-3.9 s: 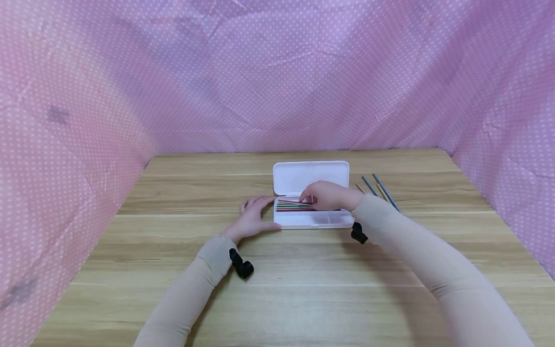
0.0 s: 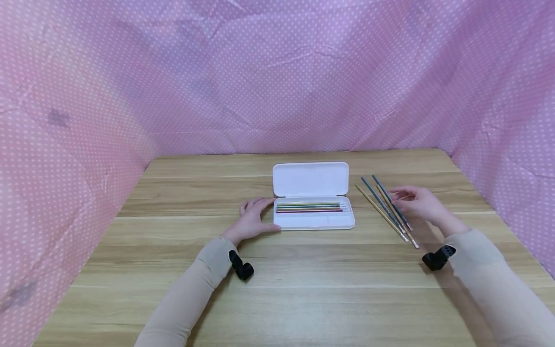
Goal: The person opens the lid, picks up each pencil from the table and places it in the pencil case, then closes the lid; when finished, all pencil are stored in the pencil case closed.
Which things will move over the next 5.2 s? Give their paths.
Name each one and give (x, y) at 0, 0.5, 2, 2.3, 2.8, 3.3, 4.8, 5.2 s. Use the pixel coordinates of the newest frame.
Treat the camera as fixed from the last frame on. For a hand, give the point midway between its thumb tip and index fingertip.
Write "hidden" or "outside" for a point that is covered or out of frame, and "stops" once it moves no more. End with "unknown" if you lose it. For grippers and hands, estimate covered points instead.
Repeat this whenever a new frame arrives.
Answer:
blue striped pencil: (392, 201) (392, 201) (393, 200) (395, 200) (398, 201) (400, 200) (374, 202) (359, 199)
right hand: (393, 198) (395, 195) (389, 195) (390, 196) (393, 197) (395, 194) (367, 195) (354, 196)

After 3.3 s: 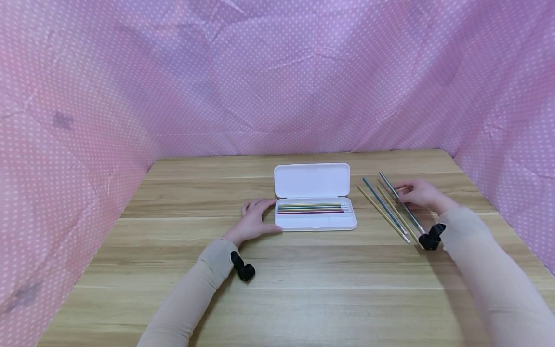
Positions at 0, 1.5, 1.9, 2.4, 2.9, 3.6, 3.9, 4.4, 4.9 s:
blue striped pencil: (401, 202) (375, 203) (360, 201) (340, 198) (326, 192) (316, 199) (312, 205) (312, 208) (311, 209)
right hand: (397, 195) (368, 197) (355, 197) (335, 195) (320, 191) (309, 199) (309, 205) stops

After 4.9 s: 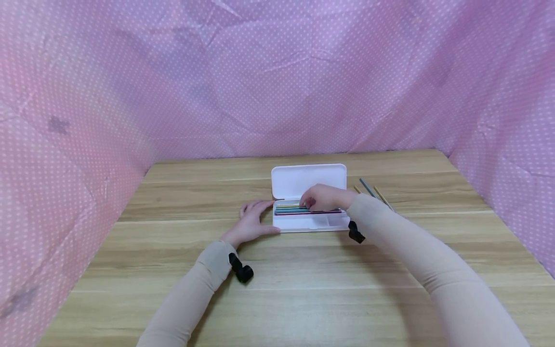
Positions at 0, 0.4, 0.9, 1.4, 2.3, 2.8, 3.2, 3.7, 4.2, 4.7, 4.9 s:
yellow striped pencil: (384, 200) (384, 200) (384, 200) (384, 200) (384, 200) (384, 200) (384, 200) (384, 200) (384, 200) (395, 216) (396, 216)
right hand: (304, 210) (303, 206) (310, 201) (333, 203) (366, 206) (382, 203) (392, 204) stops

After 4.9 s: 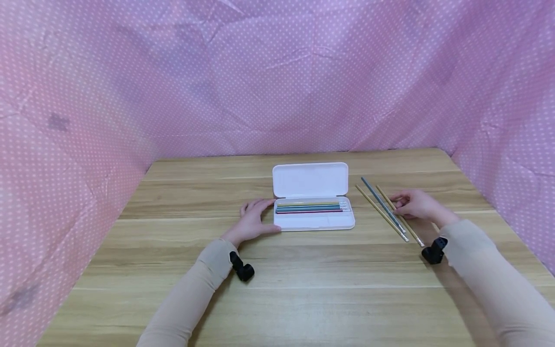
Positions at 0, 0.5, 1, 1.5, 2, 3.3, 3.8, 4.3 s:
yellow striped pencil: (399, 215) (400, 215) (402, 214) (402, 208) (402, 204) (377, 194) (359, 190) (340, 195)
right hand: (393, 208) (394, 207) (395, 207) (395, 201) (395, 197) (371, 184) (353, 185) (333, 191)

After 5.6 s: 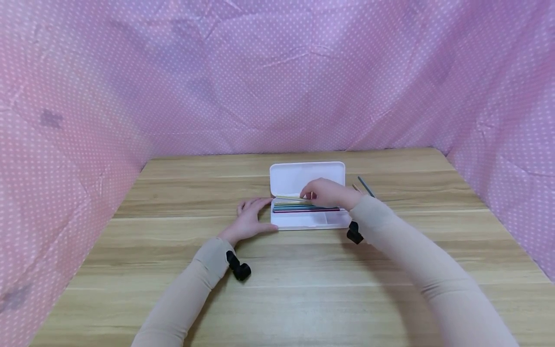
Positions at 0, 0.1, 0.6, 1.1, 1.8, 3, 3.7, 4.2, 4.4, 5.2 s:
right hand: (303, 200) (303, 201) (302, 204) (302, 205) (305, 197) (338, 200) (353, 203) (370, 195) (376, 192) (373, 190)

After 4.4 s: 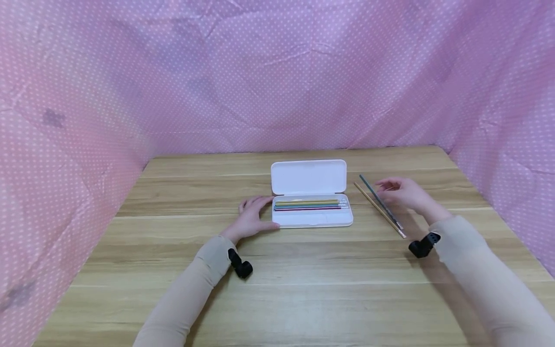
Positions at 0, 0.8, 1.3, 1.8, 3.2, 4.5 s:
blue striped pencil: (381, 201) (381, 201) (380, 201) (381, 201) (385, 199) (380, 190)

